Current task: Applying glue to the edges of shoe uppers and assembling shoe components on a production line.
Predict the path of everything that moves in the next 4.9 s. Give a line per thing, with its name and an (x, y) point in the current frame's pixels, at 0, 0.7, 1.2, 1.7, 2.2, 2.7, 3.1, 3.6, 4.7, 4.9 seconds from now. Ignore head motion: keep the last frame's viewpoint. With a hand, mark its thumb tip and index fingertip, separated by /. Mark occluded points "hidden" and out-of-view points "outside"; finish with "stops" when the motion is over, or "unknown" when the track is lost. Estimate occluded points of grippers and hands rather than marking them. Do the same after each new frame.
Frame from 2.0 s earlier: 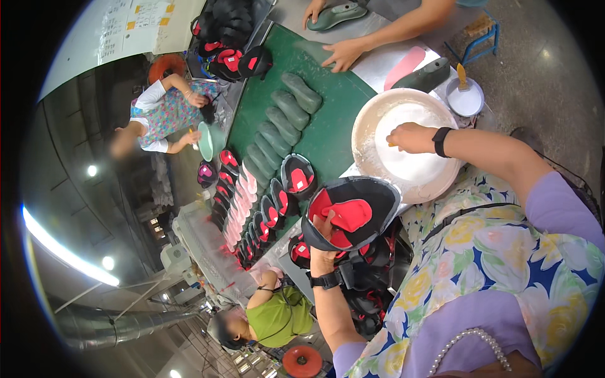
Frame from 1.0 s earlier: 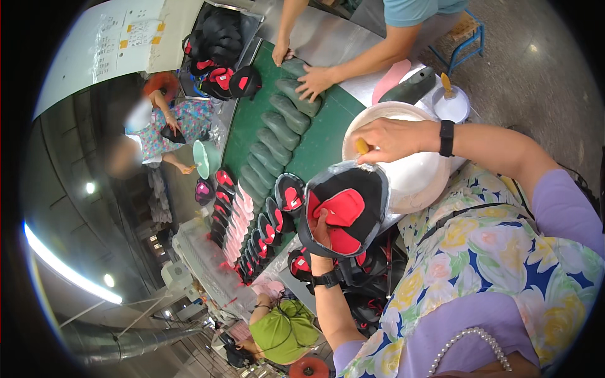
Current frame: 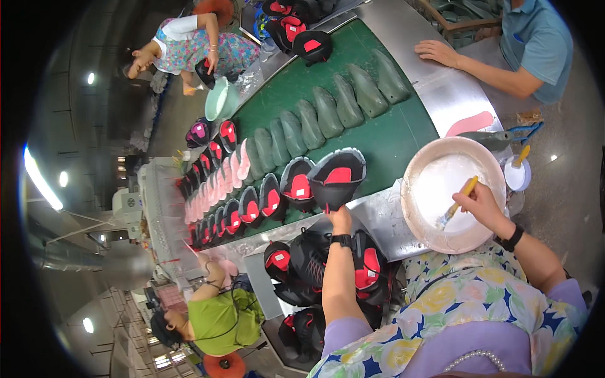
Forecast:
yellow-handled glue brush: (458, 202) (463, 196) (461, 197) (463, 196) (437, 209) (469, 186) (468, 170) (485, 159) (482, 185) (469, 190)
black and red shoe upper: (337, 179) (341, 167) stops
black and red shoe upper: (367, 265) (367, 265) (358, 243) (355, 244) (292, 290) (290, 302) (379, 244) (445, 200) (450, 232) (467, 233)
left hand: (347, 193)/(336, 186) (361, 230)/(354, 227) (338, 262)/(327, 254) (380, 245)/(379, 229) (281, 302)/(270, 290) (273, 301)/(267, 293) (350, 255)/(339, 236) (403, 202)/(385, 183) (412, 225)/(410, 217) (427, 229)/(425, 219)
right hand: (460, 196)/(465, 196) (462, 191)/(466, 191) (456, 195)/(461, 195) (459, 194)/(464, 193) (438, 214)/(438, 207) (468, 193)/(471, 186) (466, 175)/(466, 169) (480, 166)/(483, 158) (484, 198)/(483, 185) (465, 204)/(465, 192)

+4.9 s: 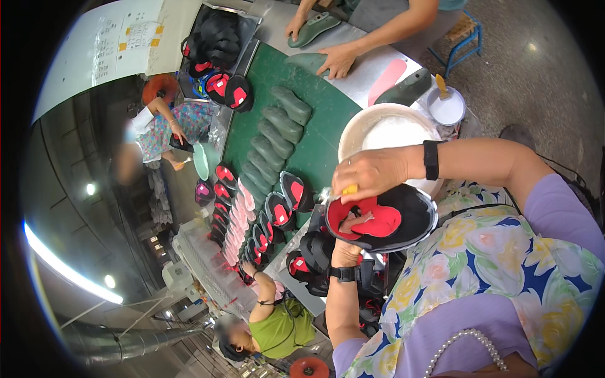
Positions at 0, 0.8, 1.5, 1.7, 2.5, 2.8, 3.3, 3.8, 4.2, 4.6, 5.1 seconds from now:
yellow-handled glue brush: (348, 191) (372, 149) (365, 155) (377, 146) (377, 147) (402, 150) (411, 153) (409, 146) (411, 151) (414, 155) (398, 132)
black and red shoe upper: (380, 217) (352, 225) (368, 203) (353, 198) (335, 193) (311, 181) (305, 173) stops
black and red shoe upper: hidden hidden hidden hidden hidden hidden (361, 225) (340, 242) (336, 227) (312, 249) (338, 264)
left hand: (364, 217)/(360, 209) (337, 226)/(333, 215) (343, 203)/(338, 189) (330, 204)/(322, 193) (339, 214)/(325, 208) (323, 194)/(316, 193) (332, 182)/(318, 181) (346, 245)/(326, 244) (333, 220)/(320, 233) (322, 244)/(314, 233) (323, 266)/(319, 267)
right hand: (349, 204)/(344, 195) (373, 160)/(372, 151) (370, 165)/(367, 154) (375, 159)/(379, 147) (373, 154)/(383, 146) (399, 151)/(407, 145) (409, 152)/(414, 148) (405, 147)/(411, 143) (405, 158)/(413, 151) (410, 158)/(416, 152) (394, 139)/(400, 133)

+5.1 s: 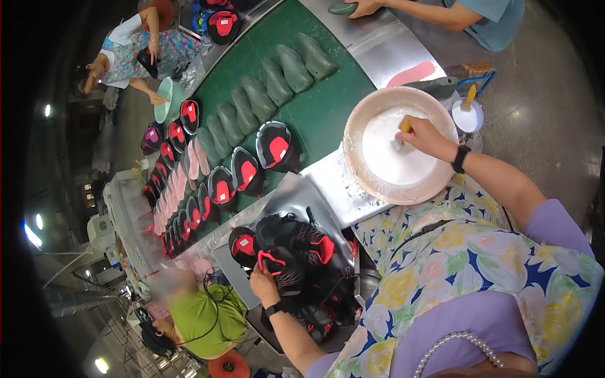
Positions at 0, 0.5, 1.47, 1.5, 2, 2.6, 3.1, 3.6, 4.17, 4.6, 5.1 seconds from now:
yellow-handled glue brush: (403, 132) (400, 156) (410, 123) (408, 125) (403, 146) (410, 151) (391, 138) (391, 142) (402, 130) (419, 126) (426, 134)
black and red shoe upper: (281, 265) (282, 258) (343, 169) (343, 168) (339, 160) (368, 207) (352, 200) (336, 206) (344, 193) (332, 185) hidden
left hand: (265, 263)/(258, 263) (263, 278)/(250, 266) (336, 173)/(312, 154) (337, 172)/(313, 154) (341, 170)/(313, 149) (356, 180)/(353, 165) (330, 203)/(329, 191) (315, 218)/(313, 206) (321, 196)/(318, 184) (318, 206)/(314, 194) unknown
right hand: (397, 138)/(404, 134) (402, 168)/(402, 160) (404, 122)/(411, 120) (403, 124)/(410, 123) (398, 140)/(402, 143) (422, 168)/(422, 150) (393, 153)/(394, 141) (392, 148)/(389, 140) (402, 141)/(401, 134) (416, 135)/(414, 128) (424, 146)/(423, 138)

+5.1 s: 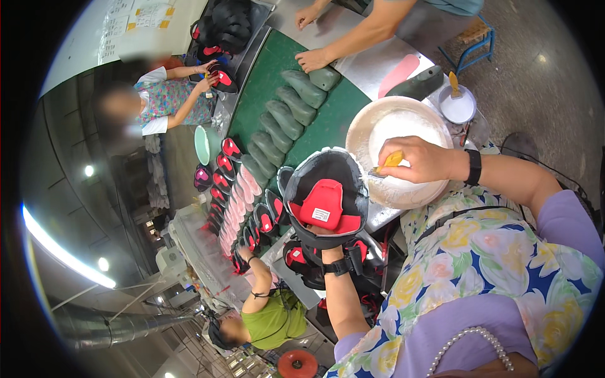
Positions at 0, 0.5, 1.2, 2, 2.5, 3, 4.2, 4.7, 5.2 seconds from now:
yellow-handled glue brush: (386, 164) (394, 141) (412, 156) (404, 137) (411, 151) (381, 131) (371, 155) (368, 152) (401, 142)
black and red shoe upper: hidden hidden (338, 255) (337, 247) (320, 249) (359, 195) (375, 203) (386, 192) (366, 207)
right hand: (384, 179)/(384, 169) (393, 148)/(395, 141) (412, 152)/(413, 149) (402, 139)/(407, 134) (414, 161)/(413, 154) (379, 142)/(382, 131) (377, 153)/(374, 140) (370, 166)/(370, 154) (401, 144)/(398, 137)

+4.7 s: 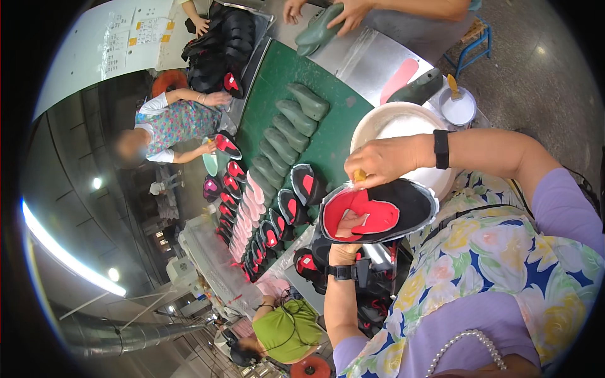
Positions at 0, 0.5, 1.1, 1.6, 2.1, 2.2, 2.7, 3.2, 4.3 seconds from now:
yellow-handled glue brush: (357, 178) (395, 159) (371, 167) (378, 150) (377, 180) (375, 180) (405, 153) (416, 158) (410, 151)
black and red shoe upper: (378, 212) (363, 221) (368, 214) (357, 207) (337, 199) (332, 199) (308, 193) (312, 166) (298, 191)
left hand: (366, 216)/(366, 202) (346, 242)/(342, 229) (347, 217)/(342, 207) (337, 217)/(330, 210) (333, 225)/(320, 218) (331, 223)/(320, 217) (334, 199)/(321, 199) (337, 181)/(330, 177) (324, 255)/(312, 247)
right hand: (360, 191)/(360, 179) (394, 161)/(392, 154) (372, 180)/(372, 171) (375, 159)/(381, 147) (368, 181)/(378, 180) (365, 181)/(375, 180) (397, 149)/(407, 150) (410, 148)/(419, 150) (413, 161)/(412, 154)

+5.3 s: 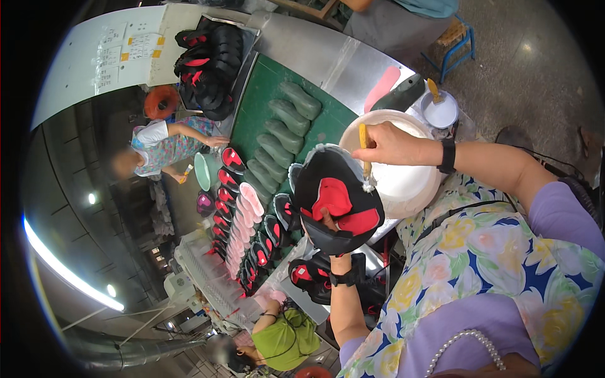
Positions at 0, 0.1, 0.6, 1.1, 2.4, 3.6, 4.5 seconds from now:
yellow-handled glue brush: (365, 155) (365, 159) (361, 149) (337, 198) (367, 177) (395, 163) (393, 169)
black and red shoe upper: (337, 199) (335, 198) (322, 201) (372, 220) (351, 229) (318, 193) (308, 176)
left hand: (324, 209)/(301, 207) (326, 209)/(303, 208) (305, 207)/(299, 198) (363, 217)/(355, 203) (334, 222)/(322, 211) (328, 202)/(315, 203) (342, 252)/(326, 263)
right hand: (357, 156)/(366, 147) (358, 161)/(368, 154) (357, 153)/(364, 146) (346, 209)/(341, 201) (366, 188)/(363, 180) (389, 157)/(398, 155) (386, 163)/(393, 160)

